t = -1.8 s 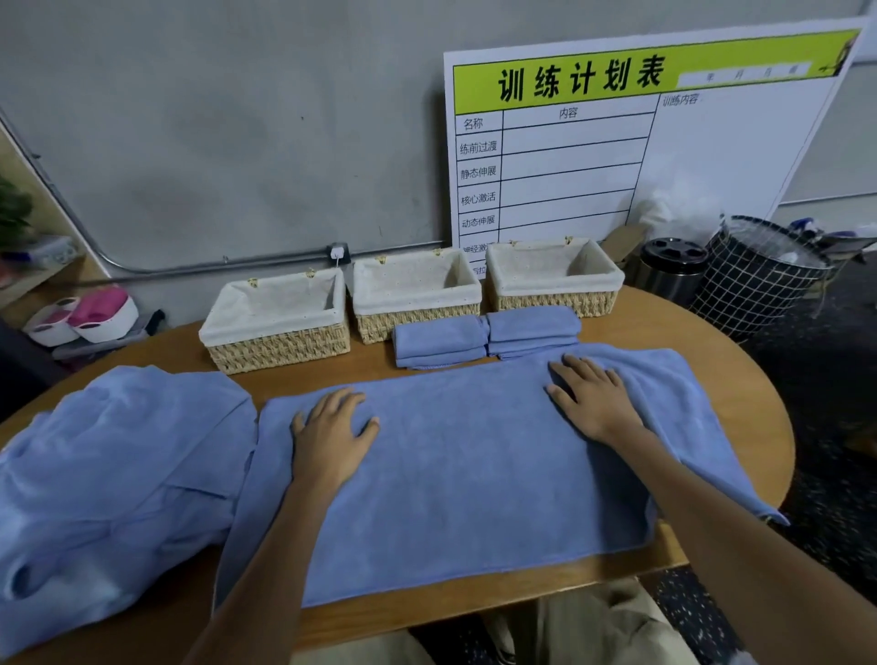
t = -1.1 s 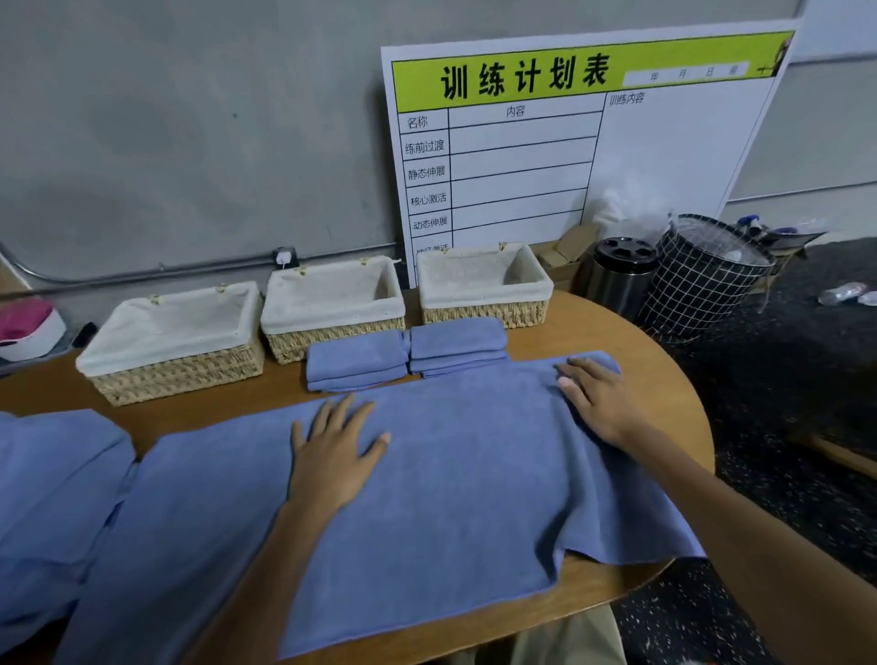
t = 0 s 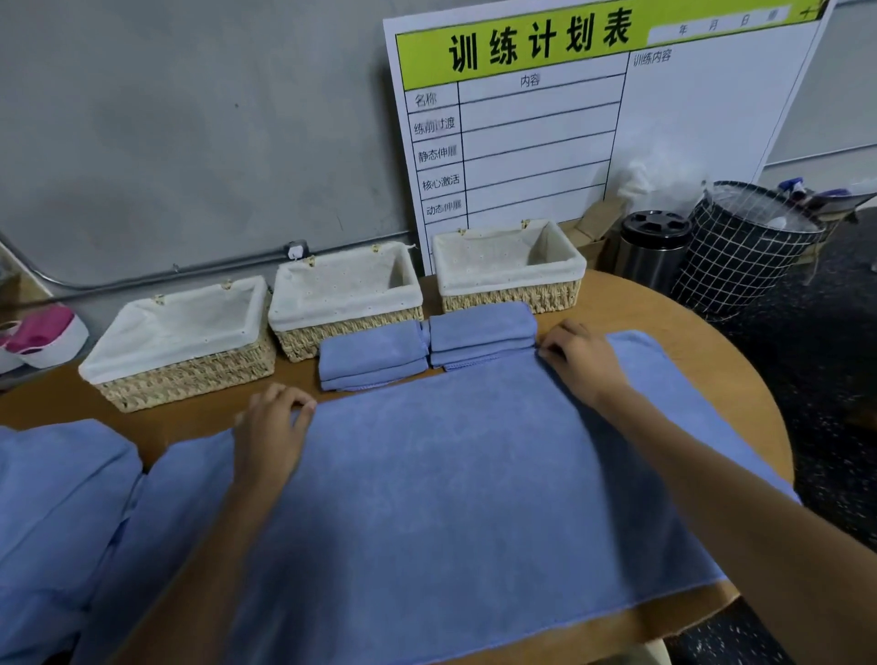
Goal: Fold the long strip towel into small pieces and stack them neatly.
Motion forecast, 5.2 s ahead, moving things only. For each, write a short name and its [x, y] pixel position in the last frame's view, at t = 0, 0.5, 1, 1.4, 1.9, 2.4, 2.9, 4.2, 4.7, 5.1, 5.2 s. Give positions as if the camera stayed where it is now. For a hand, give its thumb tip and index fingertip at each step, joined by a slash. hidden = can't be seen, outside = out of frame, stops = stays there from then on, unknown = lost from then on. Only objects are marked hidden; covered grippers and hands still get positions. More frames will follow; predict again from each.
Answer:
blue towel: [445, 500] [442, 499] [441, 483] [451, 509] [431, 462] [436, 460] [452, 464] [435, 481] [452, 477] [447, 487] [448, 485]
left hand: [304, 410]/[306, 412] [301, 395]/[296, 406] [294, 377]/[292, 398] [314, 484]/[304, 484] [297, 408]/[298, 413] [309, 473]/[305, 458] [308, 499]/[313, 481] [295, 561]/[285, 525] [348, 545]/[352, 527] [336, 539]/[343, 533] [343, 557]/[347, 548]
right hand: [546, 352]/[547, 352] [555, 346]/[551, 348] [559, 331]/[554, 333] [593, 396]/[591, 404] [575, 345]/[568, 351] [597, 384]/[599, 392] [627, 417]/[621, 426] [648, 452]/[664, 456] [602, 484]/[598, 472] [607, 465]/[609, 473] [604, 487]/[607, 491]

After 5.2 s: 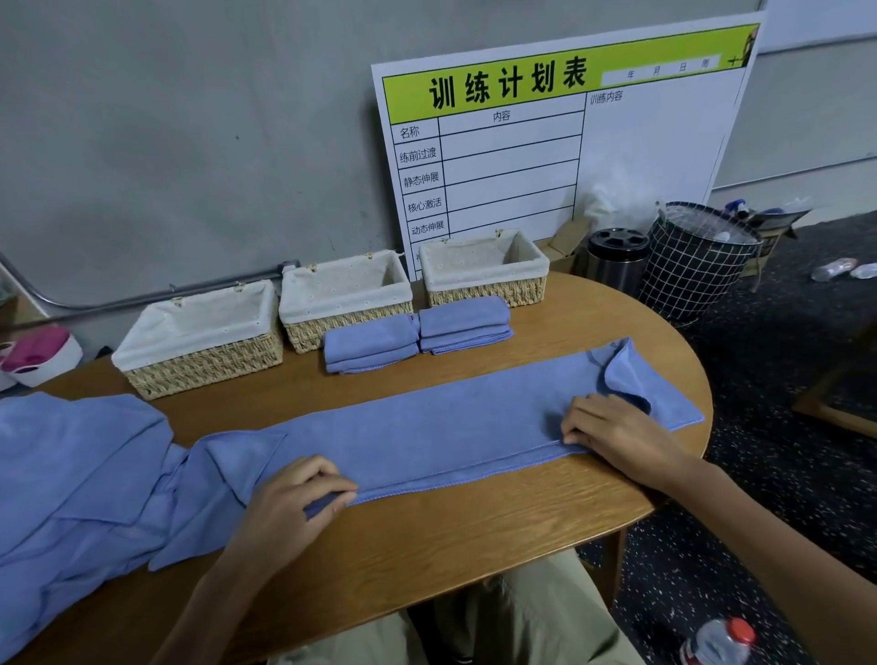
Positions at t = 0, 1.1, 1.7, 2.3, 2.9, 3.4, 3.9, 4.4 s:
blue towel: [438, 432] [432, 419] [457, 412] [391, 430] [413, 420] [422, 419] stops
left hand: [353, 489]/[355, 488] [370, 445]/[369, 458] [463, 443]/[444, 394] [497, 393]/[491, 383] [615, 333]/[622, 337] [634, 333]/[636, 327] [649, 407]/[636, 397] [645, 407]/[633, 403]
right hand: [564, 427]/[567, 434] [552, 405]/[564, 415] [564, 396]/[574, 366] [631, 369]/[625, 367] [653, 363]/[660, 366] [672, 374]/[674, 373] [660, 373]/[669, 365] [656, 375]/[669, 366]

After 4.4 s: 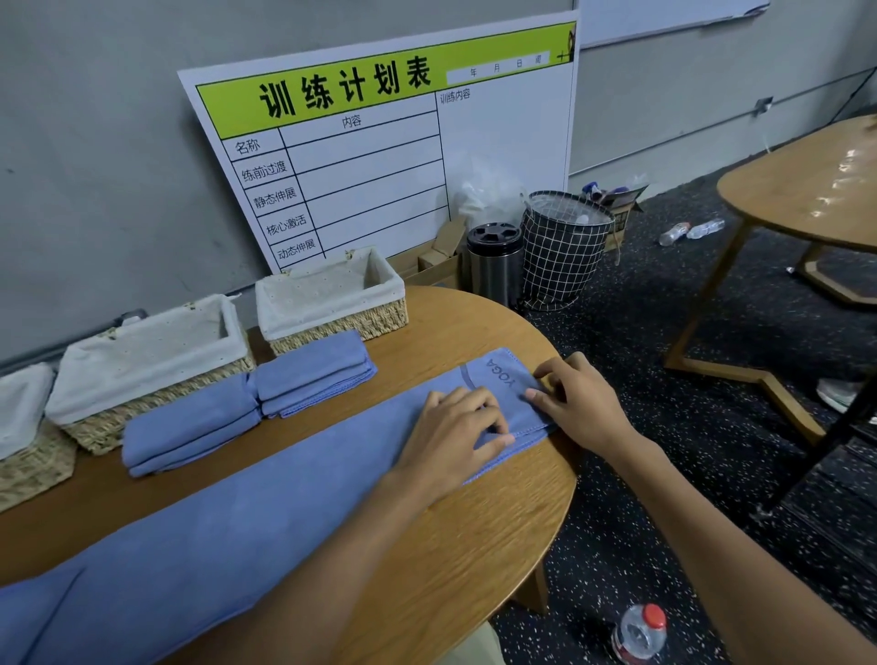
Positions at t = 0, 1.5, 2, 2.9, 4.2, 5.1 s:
blue towel: [260, 521] [261, 523] [245, 540] [252, 539] [285, 522] [301, 510]
left hand: [514, 436]/[502, 433] [418, 462]/[407, 411] [391, 482]/[374, 427] [196, 607]/[197, 526] outside [85, 611]/[69, 556]
right hand: [524, 391]/[536, 377] [487, 391]/[483, 360] [423, 430]/[415, 389] [277, 515]/[281, 457] outside [104, 591]/[147, 534]

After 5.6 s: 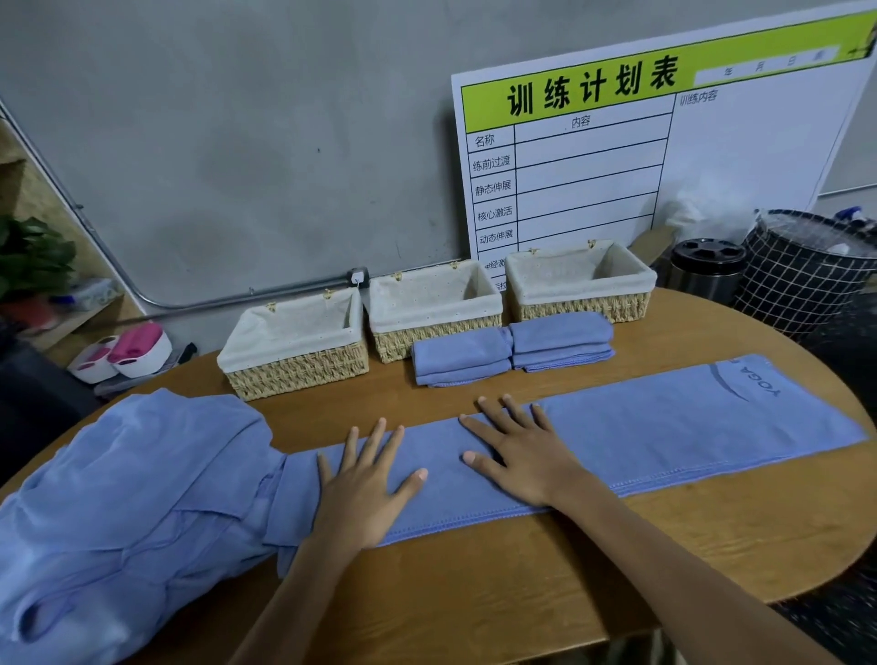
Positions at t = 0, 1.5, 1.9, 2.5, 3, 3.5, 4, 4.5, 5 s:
blue towel: [582, 441] [561, 447] [549, 450] [529, 454] [513, 453] [537, 445] [540, 434] [553, 452] [492, 461]
left hand: [426, 471]/[400, 424] [569, 444]/[538, 398] [609, 437]/[575, 391] [648, 431]/[615, 383] [661, 389]/[627, 396] [779, 370]/[786, 358] [784, 335]/[783, 318] [572, 246]/[620, 277] [307, 281]/[372, 330]
right hand: [471, 453]/[463, 410] [641, 418]/[627, 380] [646, 419]/[632, 380] [712, 407]/[695, 371] [756, 396]/[747, 365] [803, 396]/[822, 381] [826, 387]/[847, 403] [659, 349]/[682, 366] [382, 413]/[396, 422]

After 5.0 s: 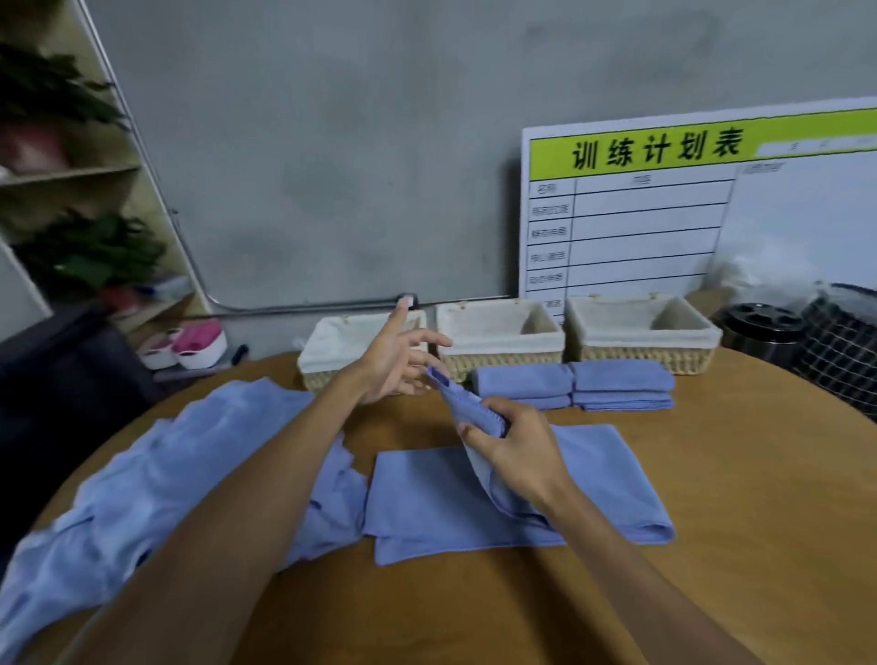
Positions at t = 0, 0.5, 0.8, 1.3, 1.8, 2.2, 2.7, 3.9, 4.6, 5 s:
blue towel: [562, 487] [514, 489] [517, 494] [515, 491] [537, 495] [613, 495] [659, 482] [602, 485] [593, 498] [596, 503]
left hand: [405, 299]/[452, 350] [411, 403]/[407, 425] [506, 450]/[504, 424] [488, 483]/[461, 436] [525, 448]/[509, 419] [699, 429]/[697, 422] [733, 414]/[743, 403] [536, 337]/[563, 383] [595, 446]/[592, 423] [569, 469]/[559, 445]
right hand: [463, 426]/[475, 436] [399, 470]/[415, 502] [538, 449]/[532, 451] [560, 466]/[545, 430] [630, 474]/[652, 480] [729, 454]/[743, 454] [800, 464]/[813, 440] [590, 475]/[588, 426] [623, 465]/[619, 454] [620, 471]/[647, 467]

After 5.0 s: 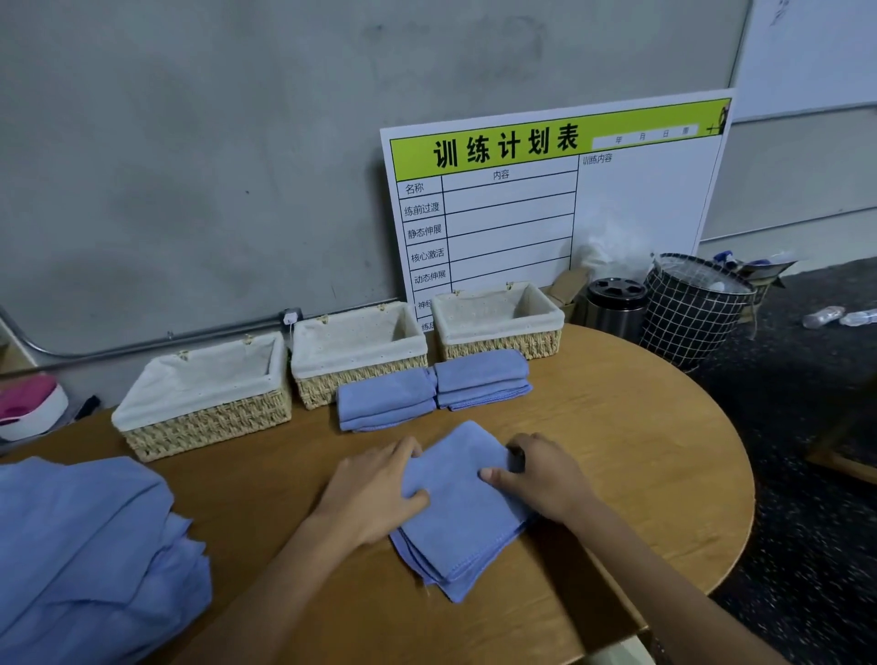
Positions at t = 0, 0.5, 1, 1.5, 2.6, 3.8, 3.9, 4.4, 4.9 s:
blue towel: [459, 507] [445, 489] [425, 460] [422, 495] [364, 490] [288, 445] [293, 440] [297, 436] [288, 435]
left hand: [428, 480]/[420, 455] [425, 410]/[429, 408] [387, 404]/[388, 396] [389, 479]/[393, 468] [339, 479]/[331, 461] [283, 439]/[288, 421] [285, 433]/[291, 414] [286, 424]/[290, 408] [267, 444]/[275, 436]
right hand: [478, 470]/[506, 459] [449, 435]/[448, 424] [445, 403]/[440, 385] [446, 493]/[439, 467] [398, 466]/[411, 431] [383, 468]/[388, 448] [382, 466]/[387, 447] stops

